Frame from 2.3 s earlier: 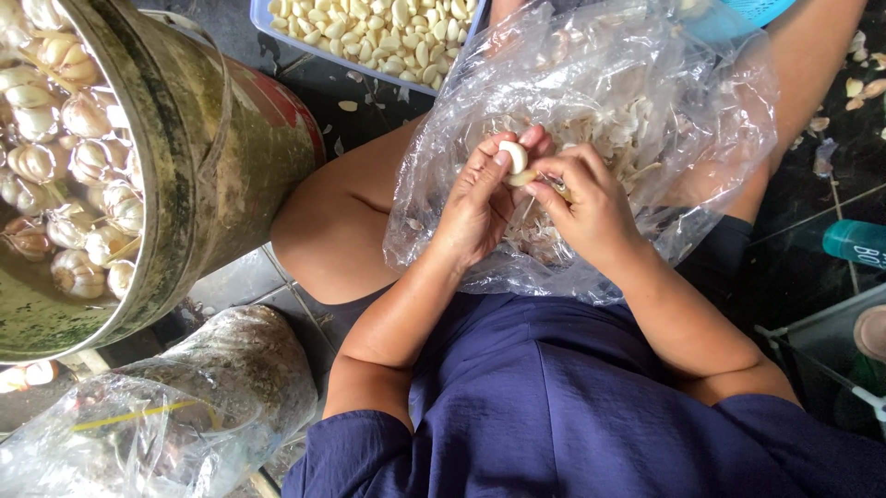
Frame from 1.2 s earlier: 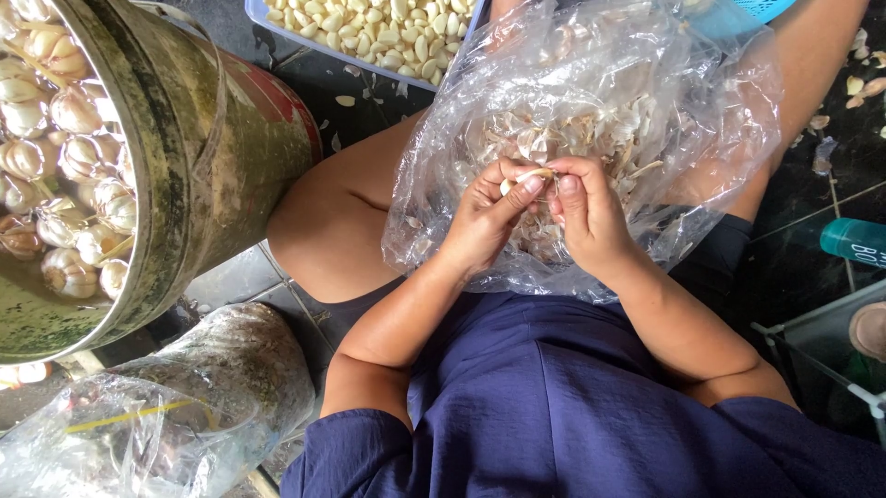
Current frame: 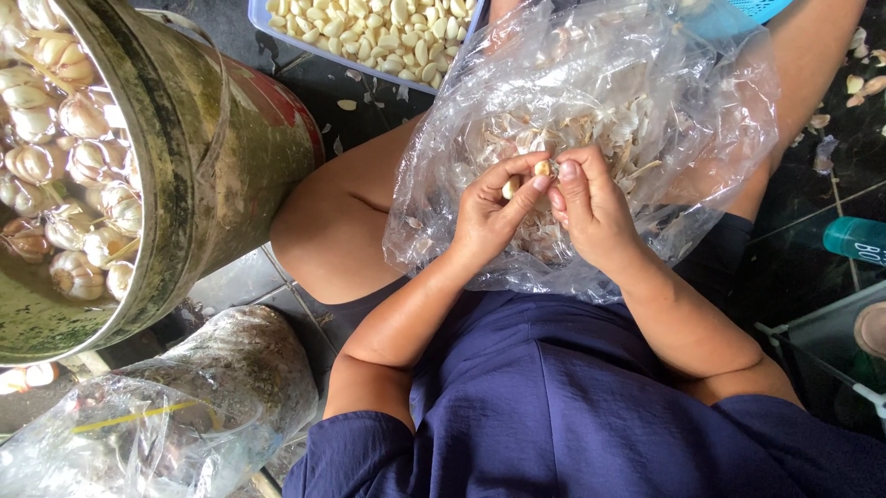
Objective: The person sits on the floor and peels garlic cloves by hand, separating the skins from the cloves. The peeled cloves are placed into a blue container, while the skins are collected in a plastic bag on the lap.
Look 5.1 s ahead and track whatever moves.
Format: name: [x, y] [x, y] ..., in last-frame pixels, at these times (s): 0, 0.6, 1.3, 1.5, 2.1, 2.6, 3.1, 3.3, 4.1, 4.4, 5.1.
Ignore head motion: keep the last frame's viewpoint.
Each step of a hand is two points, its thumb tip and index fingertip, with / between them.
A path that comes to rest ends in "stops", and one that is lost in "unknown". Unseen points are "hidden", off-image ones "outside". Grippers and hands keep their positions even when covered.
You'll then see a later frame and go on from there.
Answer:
small bunch of garlic cloves: [529, 176] [524, 161] [519, 167] [520, 171] [524, 158] [518, 165] [517, 172] [520, 174] [528, 160] [537, 166] [538, 170]
left hand: [543, 183]/[542, 155] [514, 162]/[530, 150] [537, 173]/[527, 156] [537, 177]/[527, 164] [535, 177]/[524, 133] [533, 174]/[529, 135] [534, 184]/[523, 138] [539, 183]/[528, 140] [531, 168]/[525, 146] [528, 169]/[530, 161] [528, 171]/[529, 172]
right hand: [565, 166]/[551, 169] [577, 163]/[558, 170] [558, 168]/[551, 160] [559, 164]/[547, 162] [552, 168]/[541, 162] [562, 160]/[547, 155] [584, 144]/[580, 147] [564, 162]/[552, 156] [555, 166]/[534, 158] [546, 177]/[544, 157] [551, 178]/[550, 168]

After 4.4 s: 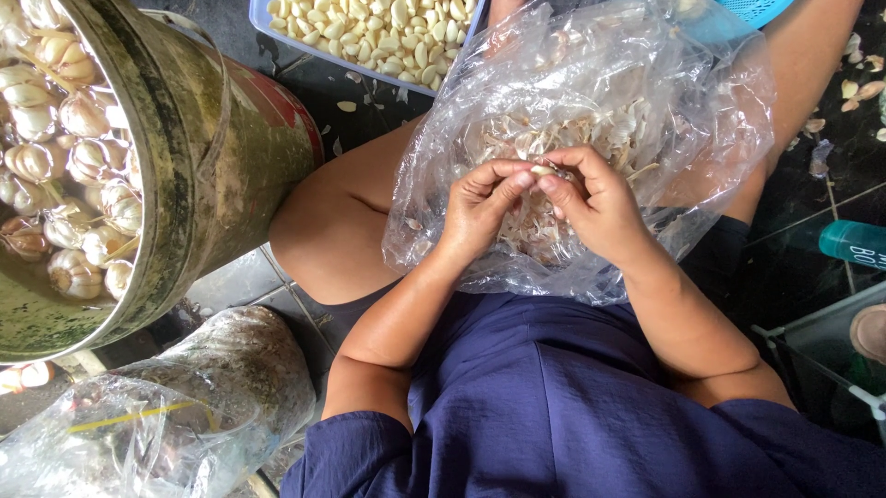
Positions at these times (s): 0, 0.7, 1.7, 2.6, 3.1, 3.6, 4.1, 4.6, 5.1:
small bunch of garlic cloves: [540, 170] [541, 173] [502, 186] [494, 186] [440, 183] hidden hidden hidden hidden
garlic bulb with thin stem: hidden hidden hidden hidden hidden hidden hidden outside [513, 227]
small wooden-handled knife: [568, 176] [584, 183] [561, 170] hidden hidden hidden hidden outside [564, 221]
left hand: [531, 172]/[533, 164] [531, 175]/[532, 175] [499, 161]/[526, 149] [490, 159]/[504, 156] [433, 140]/[452, 147] outside [358, 66]/[342, 23] [381, 183]/[390, 150] [484, 228]/[512, 179]
right hand: [549, 181]/[547, 161] [554, 182]/[553, 172] [525, 166]/[529, 156] [534, 173]/[539, 169] [563, 211]/[552, 159] [589, 194]/[593, 182] outside outside [527, 265]/[522, 187]

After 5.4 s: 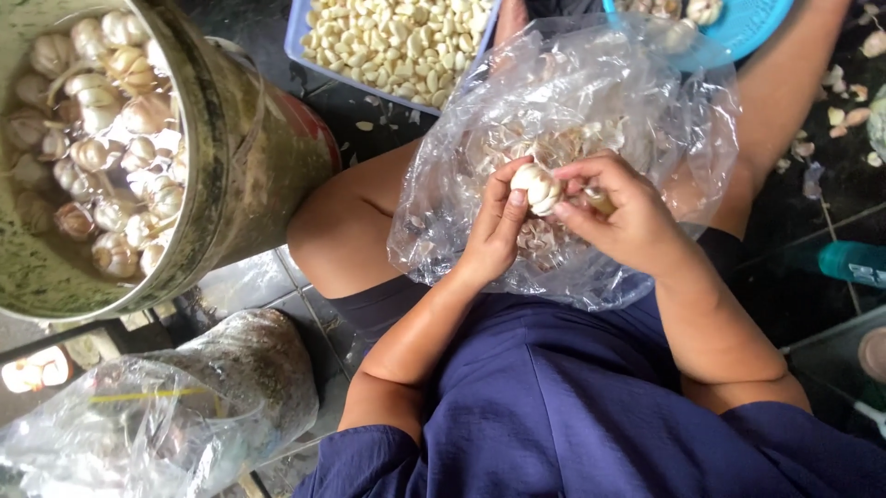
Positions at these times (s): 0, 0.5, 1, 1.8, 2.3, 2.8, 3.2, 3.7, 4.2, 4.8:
garlic bulb with thin stem: [536, 187] [520, 193] [522, 197] [512, 229] [508, 229] [507, 233] [508, 234] [510, 215] [504, 220] [509, 225]
small wooden-handled knife: [594, 199] [562, 208] [573, 207] [580, 212] [570, 231] [560, 228] [559, 227] [559, 220] [543, 216] [548, 209]
left hand: [516, 193]/[526, 160] [529, 202]/[523, 173] [533, 201]/[530, 179] [545, 218]/[545, 197] [542, 221]/[542, 200] [536, 225]/[539, 209] [538, 226]/[541, 211] [539, 220]/[543, 207] [526, 216]/[519, 190] [538, 217]/[531, 201]
right hand: [547, 216]/[550, 175] [544, 214]/[546, 188] [557, 210]/[548, 191] [561, 209]/[554, 207] [572, 211]/[554, 205] [570, 226]/[551, 217] [569, 225]/[552, 219] [569, 218]/[549, 215] [556, 218]/[543, 212] [558, 203]/[540, 199]

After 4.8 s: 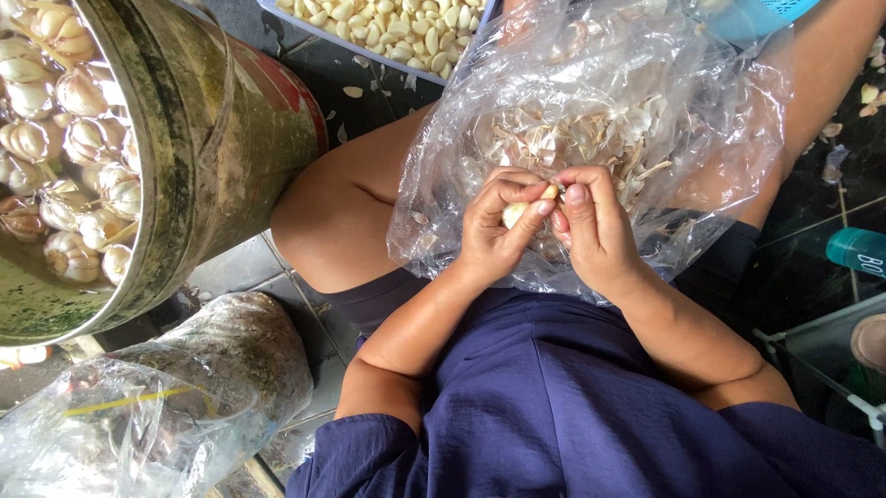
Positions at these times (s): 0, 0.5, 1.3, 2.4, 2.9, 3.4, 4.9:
garlic bulb with thin stem: [519, 212] [525, 214] [516, 202] [512, 197] [515, 194] [512, 188] [528, 141]
small wooden-handled knife: [562, 195] hidden hidden hidden hidden [656, 187] hidden
left hand: [552, 205]/[545, 187] [555, 205]/[551, 190] [551, 198]/[548, 175] [539, 184]/[533, 177] [543, 184]/[540, 163] [537, 184]/[534, 143] [504, 135]/[525, 112]
right hand: [574, 190]/[553, 183] [577, 191]/[563, 190] [564, 187]/[558, 186] [565, 181]/[554, 180] [565, 182]/[559, 180] [672, 162]/[660, 155] [550, 139]/[552, 123]

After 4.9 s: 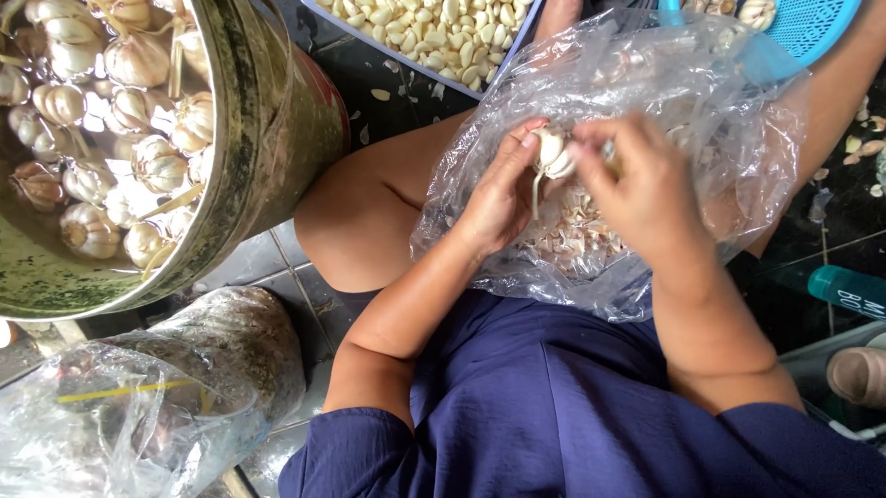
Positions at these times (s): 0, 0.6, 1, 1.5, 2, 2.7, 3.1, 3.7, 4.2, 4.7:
garlic bulb with thin stem: [552, 152] [553, 181] [550, 197] [547, 203] [545, 211] [549, 218] stops
small wooden-handled knife: hidden [600, 199] [618, 196] [614, 214] [595, 217] [589, 211] [591, 215] [589, 205] hidden hidden
left hand: [528, 145]/[547, 126] [573, 186]/[569, 158] [548, 172]/[565, 174] [584, 211]/[585, 176] [582, 206]/[576, 187] [585, 209]/[580, 193] [585, 215]/[582, 199] [584, 213]/[581, 203] [580, 211]/[588, 182] [578, 222]/[583, 182]
right hand: [578, 150]/[582, 136] [562, 203]/[581, 173] [595, 200]/[580, 176] [606, 187]/[596, 180] [608, 205]/[592, 186] [603, 218]/[591, 198] [606, 215]/[590, 198] [601, 208]/[590, 201] [593, 207]/[586, 194] [639, 171]/[623, 163]

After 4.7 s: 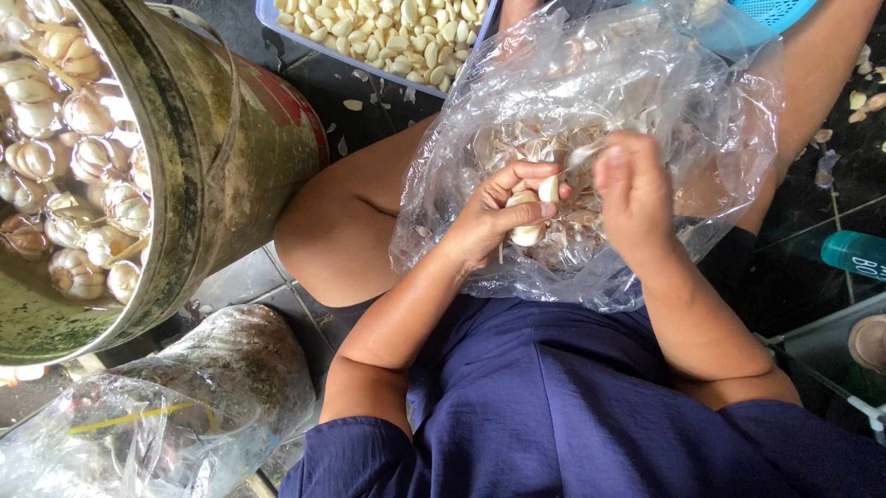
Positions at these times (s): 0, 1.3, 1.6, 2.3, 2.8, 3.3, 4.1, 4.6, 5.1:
garlic bulb with thin stem: [526, 213] [519, 203] [519, 203] [525, 212] [526, 215] [525, 204] [506, 211] [515, 208] [518, 210]
left hand: [554, 211]/[556, 169] [551, 203]/[537, 172] [552, 199]/[542, 166] [545, 196]/[546, 173] [564, 211]/[558, 185] [558, 197]/[561, 175] [514, 170]/[518, 163] [525, 168]/[532, 159] [533, 169]/[534, 158]
right hand: [616, 152]/[600, 145] [570, 196]/[561, 179] [572, 194]/[557, 179] [583, 186]/[571, 162] [568, 193]/[560, 183] [585, 170]/[569, 172] [666, 178]/[617, 149] [599, 180]/[608, 171] [584, 184]/[592, 140]

